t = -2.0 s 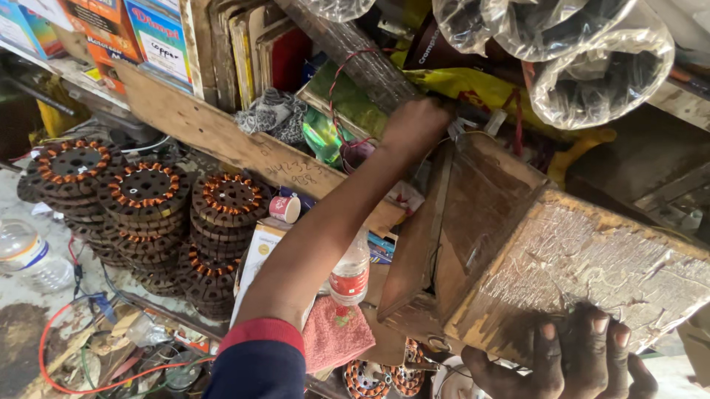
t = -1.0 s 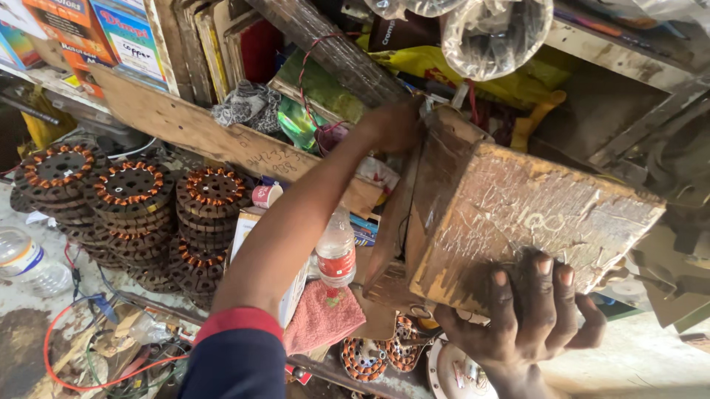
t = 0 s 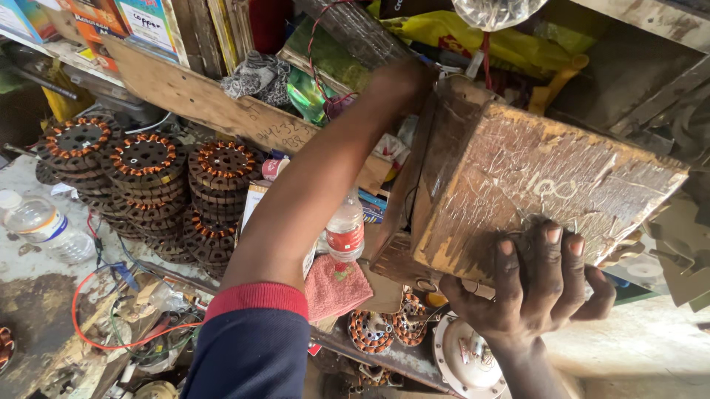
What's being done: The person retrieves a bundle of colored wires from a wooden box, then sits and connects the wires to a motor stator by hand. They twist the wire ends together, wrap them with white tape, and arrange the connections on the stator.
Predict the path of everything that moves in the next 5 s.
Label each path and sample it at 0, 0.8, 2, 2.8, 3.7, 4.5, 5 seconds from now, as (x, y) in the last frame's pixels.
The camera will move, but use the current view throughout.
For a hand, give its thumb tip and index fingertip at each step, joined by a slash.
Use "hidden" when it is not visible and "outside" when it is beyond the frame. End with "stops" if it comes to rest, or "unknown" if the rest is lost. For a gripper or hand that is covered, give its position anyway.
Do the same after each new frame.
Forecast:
bundle of red, yellow and blue wires: hidden (314, 180) outside outside outside outside outside
left hand: (436, 86)/(442, 73) (306, 174)/(323, 160) outside outside outside outside outside
right hand: (446, 275)/(509, 241) (392, 355)/(408, 337) outside outside outside outside outside

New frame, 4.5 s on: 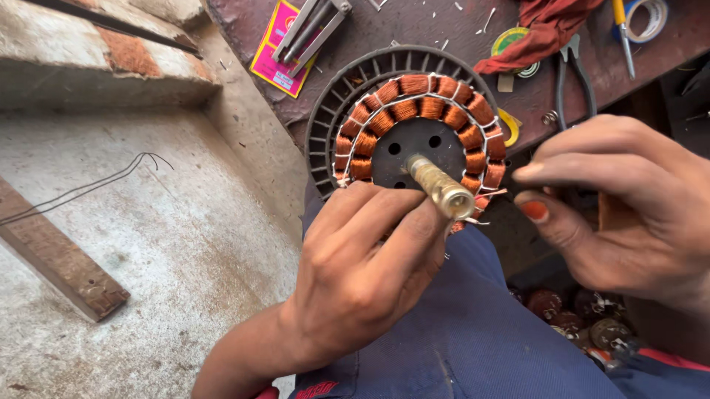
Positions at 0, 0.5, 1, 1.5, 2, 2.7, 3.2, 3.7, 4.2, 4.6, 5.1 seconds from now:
bundle of red, yellow and blue wires: (427, 216) (402, 229) (401, 230) (414, 237) (414, 235) hidden hidden hidden hidden hidden hidden
left hand: (444, 224)/(447, 200) (442, 244)/(464, 195) (441, 248)/(469, 194) (456, 241)/(475, 209) (464, 243)/(478, 212) (470, 236)/(476, 214) (468, 240)/(477, 216) (467, 237)/(477, 215) (469, 240)/(479, 215) (468, 241)/(483, 212) (463, 246)/(475, 214)
right hand: (511, 205)/(530, 167) (475, 216)/(483, 193) (478, 231)/(476, 194) (491, 216)/(488, 203) (493, 213)/(488, 198) (495, 211)/(495, 203) (510, 208)/(510, 191) (492, 215)/(498, 196) (495, 205)/(498, 202) (494, 218)/(505, 200) (502, 219)/(519, 210)

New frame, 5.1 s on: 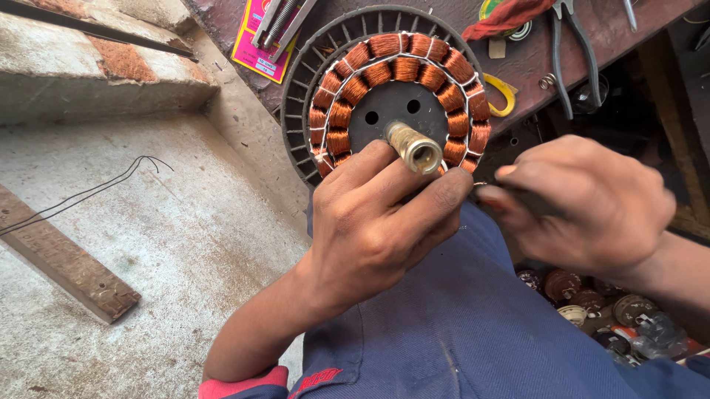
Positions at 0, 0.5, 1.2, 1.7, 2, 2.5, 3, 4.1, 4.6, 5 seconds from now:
bundle of red, yellow and blue wires: hidden hidden (393, 227) (390, 225) (371, 224) (393, 228) (374, 223) (373, 208) (374, 209) (366, 206)
left hand: (457, 212)/(465, 175) (452, 203)/(464, 174) (377, 256)/(320, 180) (393, 269)/(353, 213) (344, 243)/(332, 228) (342, 235)/(342, 215) (429, 276)/(429, 254) (420, 245)/(445, 208) (432, 246)/(454, 217) (448, 239)/(463, 215)
right hand: (497, 180)/(514, 171) (499, 171)/(487, 176) (511, 159)/(523, 139) (360, 199)/(347, 191) (381, 226)/(371, 210) (438, 227)/(437, 211) (441, 259)/(447, 239) (481, 235)/(490, 225) (473, 233)/(492, 213) (483, 211)/(488, 202)

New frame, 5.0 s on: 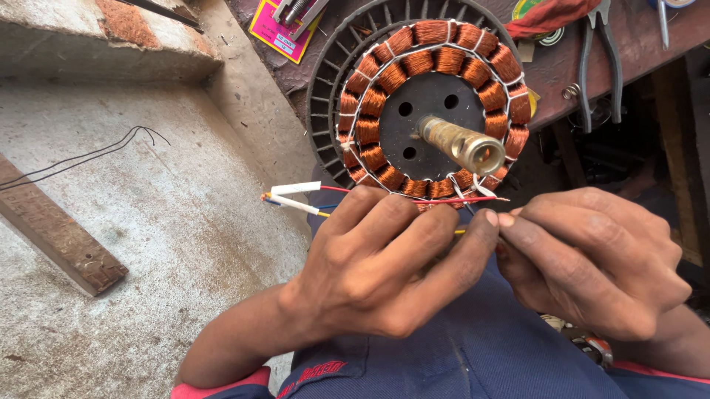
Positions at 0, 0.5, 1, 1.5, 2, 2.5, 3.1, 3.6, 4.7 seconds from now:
bundle of red, yellow and blue wires: (383, 199) (332, 187) (326, 179) (327, 177) (326, 175) (328, 176) (330, 177) (327, 177) (332, 182)
left hand: (464, 242)/(484, 218) (463, 235)/(486, 209) (456, 237)/(482, 208) (458, 232)/(485, 204) (457, 226)/(486, 204) (454, 224)/(490, 206) (450, 226)/(485, 205) (453, 227)/(489, 207) (459, 230)/(500, 207)
right hand: (498, 217)/(506, 207) (509, 203)/(483, 221) (489, 213)/(497, 206) (486, 229)/(524, 202) (496, 219)/(491, 206) (498, 223)/(488, 207) (498, 224)/(498, 193) (490, 212)/(480, 208) (493, 220)/(498, 205)

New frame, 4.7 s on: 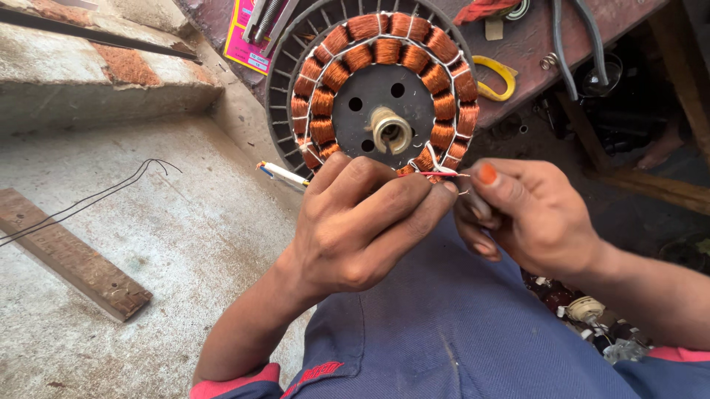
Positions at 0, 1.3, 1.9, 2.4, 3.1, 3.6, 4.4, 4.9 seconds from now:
bundle of red, yellow and blue wires: (296, 178) (296, 179) (297, 179) (365, 197) (373, 205) (367, 210) (371, 211) (378, 205)
left hand: (428, 210)/(459, 180) (431, 212)/(449, 184) (436, 209)/(451, 183) (192, 185)/(170, 151) (381, 237)/(394, 239) (405, 283)/(421, 269) (431, 275)/(418, 273) (317, 319)/(314, 277)
right hand: (469, 197)/(474, 182) (479, 187)/(474, 188) (473, 189)/(482, 189) (456, 195)/(474, 175) (464, 284)/(483, 250) (438, 268)/(450, 248) (462, 270)/(488, 244) (433, 206)/(432, 181)

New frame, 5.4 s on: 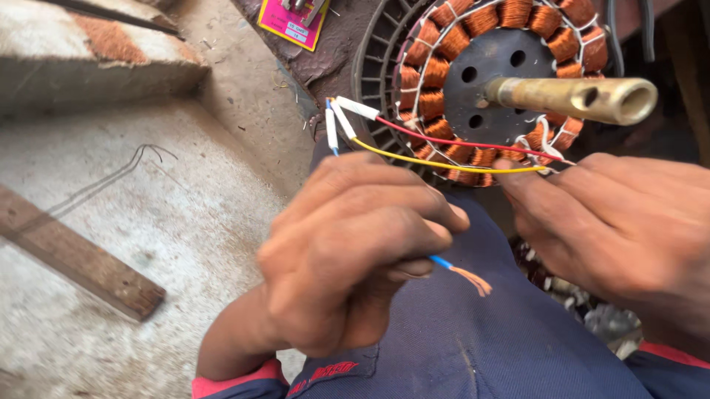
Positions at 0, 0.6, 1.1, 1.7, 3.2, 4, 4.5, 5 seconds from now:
bundle of red, yellow and blue wires: (416, 158) (415, 183) (430, 163) (427, 161) (440, 130) (439, 127) (444, 125) (452, 124)
left hand: (444, 254)/(428, 222) (478, 246)/(500, 221) (502, 203)/(534, 178) (498, 210)/(541, 181) (518, 214)/(546, 178) (513, 209)/(544, 178) stops
right hand: (526, 203)/(511, 173) (530, 201)/(552, 183) (519, 219)/(550, 208) (520, 206)/(550, 191) (527, 195)/(530, 187) (525, 218)/(530, 204) (525, 201)/(538, 188) (532, 186)/(555, 182)

